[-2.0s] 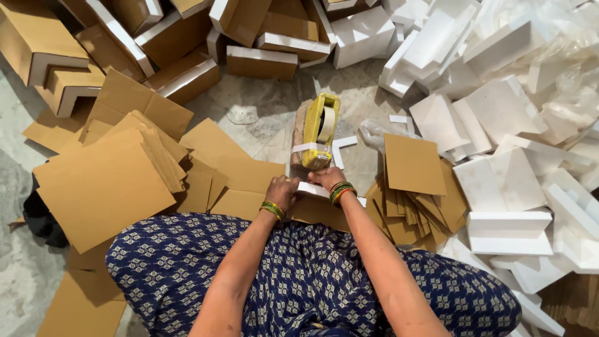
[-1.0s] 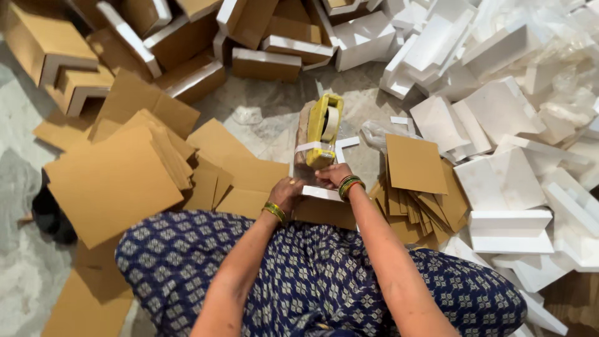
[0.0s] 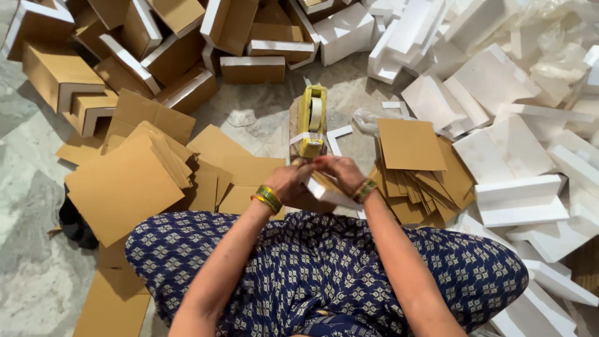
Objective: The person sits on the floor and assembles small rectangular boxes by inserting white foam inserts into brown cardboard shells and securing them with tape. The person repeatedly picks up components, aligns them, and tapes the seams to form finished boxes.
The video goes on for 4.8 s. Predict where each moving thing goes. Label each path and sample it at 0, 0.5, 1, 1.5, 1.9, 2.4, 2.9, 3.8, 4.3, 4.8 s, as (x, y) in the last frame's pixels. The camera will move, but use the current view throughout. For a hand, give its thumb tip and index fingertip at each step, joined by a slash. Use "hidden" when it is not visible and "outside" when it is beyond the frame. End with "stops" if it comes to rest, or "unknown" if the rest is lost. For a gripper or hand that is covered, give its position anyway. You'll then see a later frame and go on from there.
cardboard-covered foam corner piece: (320, 192) (284, 188) (274, 197) (271, 192) (271, 192) (275, 194) (275, 194) (318, 187) (315, 191) (321, 187)
left hand: (308, 183)/(315, 167) (314, 186)/(312, 160) (303, 186)/(305, 182) (298, 182)/(300, 177) (303, 189)/(300, 174) (300, 182)/(301, 169) (302, 184)/(302, 176) (294, 179)/(293, 161) (292, 184)/(295, 168) (291, 184)/(293, 168)
right hand: (325, 160)/(317, 161) (322, 186)/(326, 158) (320, 144)/(321, 144) (312, 202)/(313, 194) (309, 196)/(311, 192) (307, 169)/(310, 169) (319, 179)/(320, 174) (341, 187)/(341, 175) (313, 141)/(315, 140) (298, 199)/(301, 194)

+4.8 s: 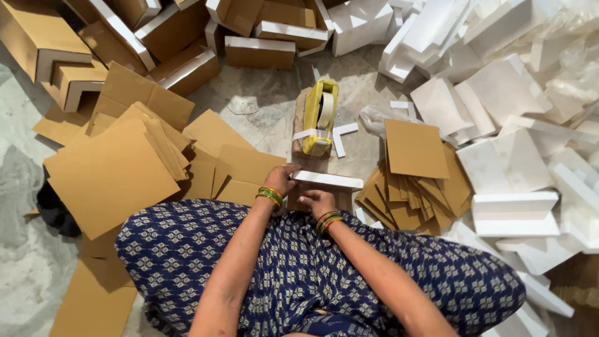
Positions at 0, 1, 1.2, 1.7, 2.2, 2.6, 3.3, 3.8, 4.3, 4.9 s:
cardboard-covered foam corner piece: (327, 189) (320, 195) (321, 197) (328, 201) (326, 201) (329, 205) stops
left hand: (296, 182)/(300, 166) (299, 186)/(299, 176) (299, 190)/(301, 177) (302, 192)/(312, 187) (298, 193)/(306, 187) (308, 201)/(310, 200) (305, 205)/(309, 204) stops
right hand: (301, 198)/(305, 193) (308, 169)/(313, 168) (310, 175)/(313, 171) (316, 187)/(319, 181) (310, 182)/(312, 169) (316, 171)/(319, 174) (319, 195)/(317, 190) (321, 193)/(320, 189) (319, 193)/(320, 190) (329, 193)/(323, 193)

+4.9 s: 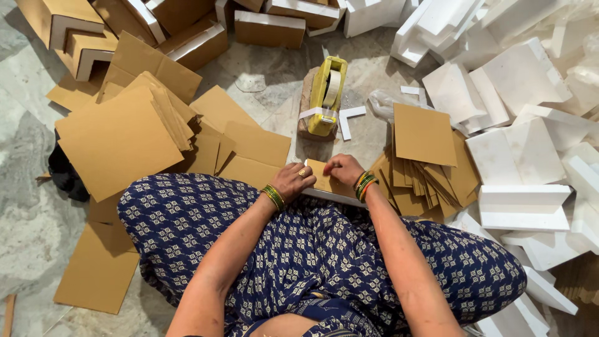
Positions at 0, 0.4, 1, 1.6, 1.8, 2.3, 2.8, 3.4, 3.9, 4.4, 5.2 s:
right hand: (331, 173)/(326, 173) (331, 176)/(325, 178) (332, 174)/(328, 174) (326, 170)/(327, 169) (325, 173)/(326, 171) (328, 169)/(327, 168) (328, 173)/(324, 172) (327, 172)/(325, 172) (320, 171)/(321, 168) (328, 157)/(329, 156) (321, 162)/(320, 158)

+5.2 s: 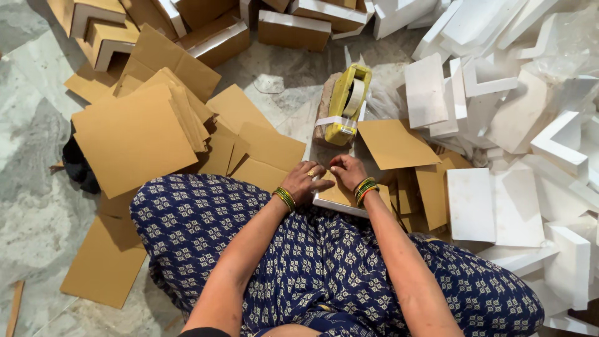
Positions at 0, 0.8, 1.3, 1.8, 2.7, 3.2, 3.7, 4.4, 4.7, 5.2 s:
cardboard-covered foam corner piece: (344, 194) (341, 174) (330, 172) hidden hidden hidden hidden hidden hidden hidden
creased brown cardboard sheet: (268, 158) (268, 158) (268, 158) (256, 153) (264, 154) (221, 80) (272, 115) (343, 148) (389, 137) (359, 148)
white L-shaped foam insert: (426, 91) (426, 91) (426, 91) (426, 91) (419, 89) (360, 116) (305, 180) (287, 161) (293, 157) (343, 178)
left hand: (318, 185)/(332, 184) (305, 171)/(307, 164) (294, 173)/(294, 169) (261, 138)/(246, 128) (241, 130)/(237, 128) (209, 103)/(221, 102) (214, 104)/(217, 102) (283, 153)/(243, 138) (265, 167)/(263, 151) (305, 166)/(334, 160)
right hand: (333, 168)/(332, 163) (367, 166)/(371, 150) (359, 159)/(362, 145) unknown

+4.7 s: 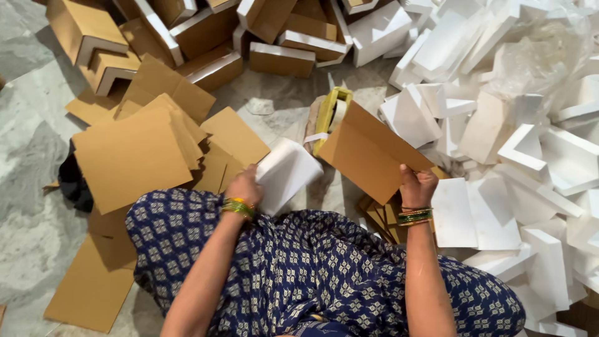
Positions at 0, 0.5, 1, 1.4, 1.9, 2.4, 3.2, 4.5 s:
creased brown cardboard sheet: (373, 153) (345, 164) (332, 165) (318, 174) (307, 171) (309, 169) (309, 170) (317, 176)
white L-shaped foam insert: (285, 175) (332, 192) (328, 185) (312, 193) (304, 190) (305, 188) (303, 189) (306, 195)
left hand: (259, 186)/(257, 171) (296, 181)/(323, 175) (298, 174)/(294, 148) (289, 188)/(289, 172) (286, 186)/(279, 161) (287, 187)/(284, 162) (274, 161)/(271, 143) (261, 158)/(271, 156)
right hand: (401, 165)/(405, 158) (370, 179)/(367, 172) (352, 193)/(352, 173) (337, 197)/(339, 181) (322, 194)/(330, 180) (322, 197)/(331, 180) (323, 192)/(331, 176) (325, 196)/(333, 182)

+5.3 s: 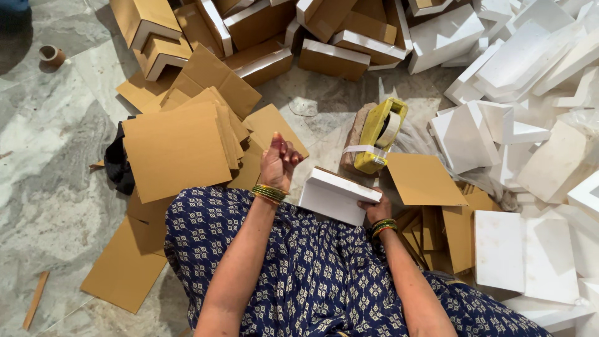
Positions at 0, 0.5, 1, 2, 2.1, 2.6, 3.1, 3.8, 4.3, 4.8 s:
white L-shaped foam insert: (338, 195) (335, 194) (340, 193) (339, 193) (339, 193) (339, 190) (339, 190) (340, 192) (341, 190) (331, 169)
brown cardboard sheet: (177, 153) (173, 147) (129, 128) (207, 149) (209, 154) (213, 151) (205, 148) (213, 154) (273, 145) (334, 199)
left hand: (278, 134)/(286, 148) (250, 167)/(212, 120) (140, 159)/(133, 158) (139, 154)/(122, 153) (140, 153)/(121, 146) (209, 165)/(158, 122) (205, 154)/(160, 132) (198, 154)/(160, 148) (232, 143)/(233, 134) (310, 188)/(308, 176)
right hand: (358, 203)/(366, 191) (355, 202)/(364, 191) (358, 202)/(368, 189) (357, 203)/(367, 190) (357, 203)/(367, 190) (357, 201)/(366, 189) (359, 202)/(369, 190) (358, 201)/(370, 186) (359, 201)/(370, 189) (365, 190)/(369, 181)

